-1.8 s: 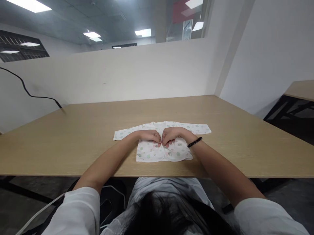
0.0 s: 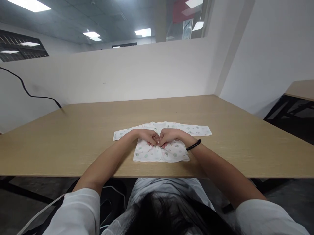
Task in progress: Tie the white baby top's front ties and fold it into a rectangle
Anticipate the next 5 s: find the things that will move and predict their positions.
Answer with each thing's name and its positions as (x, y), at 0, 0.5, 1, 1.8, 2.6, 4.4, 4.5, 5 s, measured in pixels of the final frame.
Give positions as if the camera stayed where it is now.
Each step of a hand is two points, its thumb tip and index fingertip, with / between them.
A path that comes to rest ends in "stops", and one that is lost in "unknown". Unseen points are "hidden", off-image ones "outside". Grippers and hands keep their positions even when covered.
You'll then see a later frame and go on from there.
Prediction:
white patterned baby top: (160, 142) (160, 142) (161, 142) (162, 140) (161, 115) (160, 132) stops
left hand: (155, 147)/(157, 148) (155, 147)/(154, 145) (160, 132)/(158, 131) (144, 127)/(143, 127) (143, 117)/(142, 118) (162, 142)/(163, 133) (162, 142)/(163, 133) (156, 141)/(158, 129)
right hand: (161, 148)/(163, 147) (162, 146)/(163, 145) (163, 129)/(166, 130) (174, 121)/(175, 121) (180, 107)/(180, 112) (195, 127)/(198, 124) (195, 125)/(194, 122) (169, 118)/(166, 117)

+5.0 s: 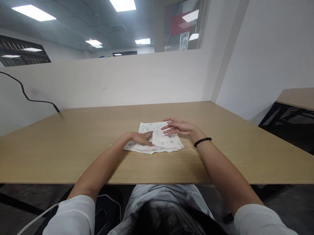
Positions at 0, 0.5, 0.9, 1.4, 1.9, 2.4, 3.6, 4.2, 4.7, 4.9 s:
white patterned baby top: (157, 138) (155, 138) (154, 138) (158, 138) (157, 138) (159, 147) (157, 141) (156, 144) (159, 139) (158, 139)
left hand: (154, 146)/(156, 134) (128, 143)/(125, 141) (125, 129)/(124, 130) (149, 134)/(156, 129) (156, 154)/(157, 140) (148, 194)/(150, 157) (141, 132)/(141, 132) (161, 145)/(157, 137) (159, 134)/(158, 130) (158, 134)/(156, 129)
right hand: (167, 123)/(164, 122) (156, 137)/(155, 130) (155, 140)/(155, 131) (162, 128)/(162, 134) (160, 146)/(157, 136) (177, 184)/(169, 158) (173, 132)/(176, 135) (161, 142)/(160, 135) (160, 135)/(158, 129) (158, 135)/(159, 130)

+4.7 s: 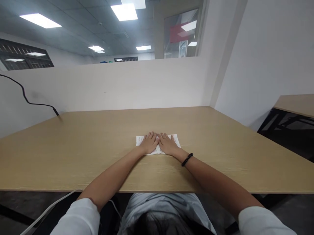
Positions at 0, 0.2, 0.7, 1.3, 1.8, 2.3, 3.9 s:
left hand: (159, 139)/(157, 135) (158, 139)/(155, 134) (139, 131)/(132, 134) (141, 140)/(138, 140) (142, 139)/(140, 138) (142, 137)/(142, 131) (150, 209)/(167, 222)
right hand: (159, 140)/(158, 134) (157, 140)/(159, 135) (177, 128)/(179, 133) (176, 136)/(176, 137) (174, 135)/(175, 132) (175, 135)/(175, 132) (165, 144)/(158, 143)

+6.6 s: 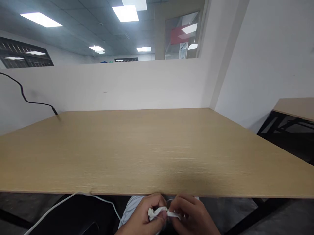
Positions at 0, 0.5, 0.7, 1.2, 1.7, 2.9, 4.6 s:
white patterned baby top: (164, 213) (167, 212) (164, 219) (163, 219) (164, 217) (162, 222) (185, 199)
right hand: (174, 218)/(170, 219) (186, 213)/(185, 212) (186, 216)/(184, 216) (179, 229)/(165, 217) (173, 217)/(168, 219) outside (239, 192)/(233, 189)

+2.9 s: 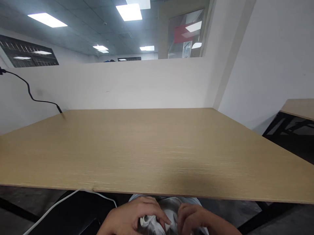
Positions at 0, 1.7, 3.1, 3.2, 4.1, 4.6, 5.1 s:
white patterned baby top: (163, 221) (187, 199) (161, 153) stops
left hand: outside/(171, 229) (142, 153)/(140, 152) (130, 141)/(126, 139) unknown
right hand: outside (243, 194)/(236, 191) (187, 137)/(186, 138) (186, 135)/(184, 136) (160, 137)/(162, 140) (159, 134)/(160, 136) (159, 141)/(160, 138)

